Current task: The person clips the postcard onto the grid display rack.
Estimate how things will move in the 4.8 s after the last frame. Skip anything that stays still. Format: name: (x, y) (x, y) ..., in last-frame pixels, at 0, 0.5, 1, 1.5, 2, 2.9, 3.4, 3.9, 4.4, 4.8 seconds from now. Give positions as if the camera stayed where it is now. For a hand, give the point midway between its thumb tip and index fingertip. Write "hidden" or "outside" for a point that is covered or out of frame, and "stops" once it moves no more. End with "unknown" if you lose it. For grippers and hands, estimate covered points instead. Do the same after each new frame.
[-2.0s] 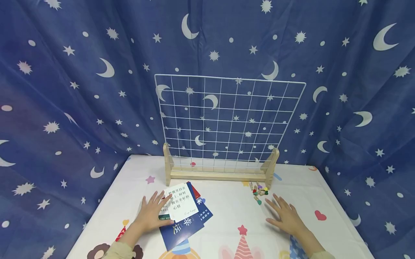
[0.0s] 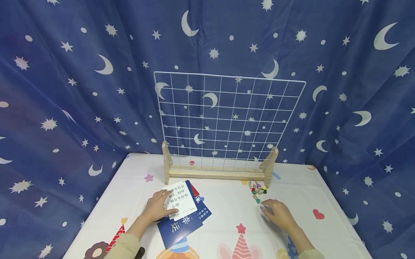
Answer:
white postcard with black Chinese text: (180, 200) (180, 200) (181, 200) (181, 199) (180, 199) (180, 197) (182, 195) (182, 188) (183, 180) (181, 172)
left hand: (174, 201) (174, 197) (176, 197) (176, 198) (175, 196) (179, 194) (174, 192) (179, 195) (180, 187) (179, 180)
right hand: (261, 207) (256, 201) (254, 197) stops

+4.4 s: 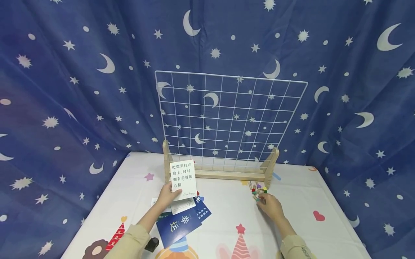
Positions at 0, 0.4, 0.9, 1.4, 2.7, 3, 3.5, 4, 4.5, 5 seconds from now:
white postcard with black Chinese text: (184, 179) (182, 171) (184, 157) (186, 145) (179, 125) (177, 122) (175, 119) (175, 118) (173, 116) (172, 113)
wooden clip with teal decoration: (257, 199) (258, 197) (257, 197) (257, 196) (256, 197) (257, 196) (257, 196) (258, 196) (254, 184) (247, 177)
left hand: (180, 187) (179, 179) (181, 166) (182, 154) (176, 134) (175, 131) (173, 129) (173, 128) (170, 126) (169, 121)
right hand: (257, 201) (257, 199) (257, 200) (257, 200) (257, 201) (257, 201) (258, 201) (260, 199) (253, 186) (245, 177)

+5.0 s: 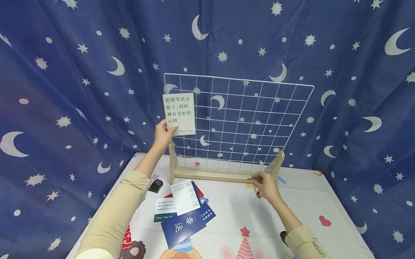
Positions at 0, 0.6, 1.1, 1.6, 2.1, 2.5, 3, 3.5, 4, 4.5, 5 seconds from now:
white postcard with black Chinese text: (180, 114) (177, 112) (179, 108) (180, 106) (182, 105) (182, 103) stops
wooden clip with teal decoration: (252, 179) (239, 162) (226, 133) (223, 109) (217, 97) (211, 91) (203, 86) stops
left hand: (176, 122) (173, 121) (174, 117) (175, 114) (177, 113) (176, 112) (176, 111) (178, 111) (179, 110) (176, 110) (173, 110)
right hand: (251, 179) (240, 160) (229, 132) (226, 108) (222, 95) (215, 88) (207, 83) (203, 82) (203, 82) (204, 81) (209, 83)

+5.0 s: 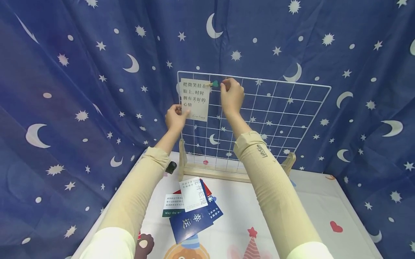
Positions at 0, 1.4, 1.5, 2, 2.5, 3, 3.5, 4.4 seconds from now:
left hand: (185, 108) (185, 123) (186, 125) (187, 136) (194, 157) (193, 170) (192, 181) (186, 190)
right hand: (222, 82) (238, 105) (239, 107) (244, 125) (249, 148) (261, 173) (267, 191) (276, 203)

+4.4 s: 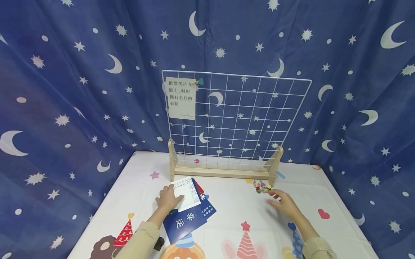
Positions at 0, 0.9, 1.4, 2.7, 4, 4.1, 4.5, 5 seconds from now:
white postcard with blue calligraphy: (186, 194) (185, 194) (181, 196) (176, 198) (180, 188) (181, 186) (188, 181) (192, 176)
left hand: (177, 190) (180, 195) (176, 197) (172, 199) (176, 190) (177, 188) (182, 185) (187, 179)
right hand: (266, 196) (271, 190) stops

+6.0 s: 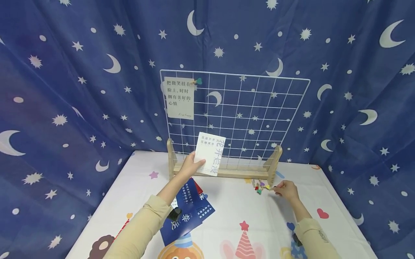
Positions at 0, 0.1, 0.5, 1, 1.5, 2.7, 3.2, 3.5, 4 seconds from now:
white postcard with blue calligraphy: (209, 154) (211, 153) (214, 148) (218, 142) (220, 135) (221, 121) (221, 114) (222, 109) (221, 103)
small wooden clip: (275, 188) (276, 186) (277, 181) (273, 178) (265, 171) (246, 148) (246, 135) (246, 127) (248, 111)
left hand: (203, 157) (204, 155) (208, 150) (212, 146) (214, 139) (214, 125) (214, 119) (215, 115) (214, 108)
right hand: (276, 190) (276, 188) (275, 182) (270, 177) (264, 170) (249, 146) (249, 134) (249, 125) (251, 109)

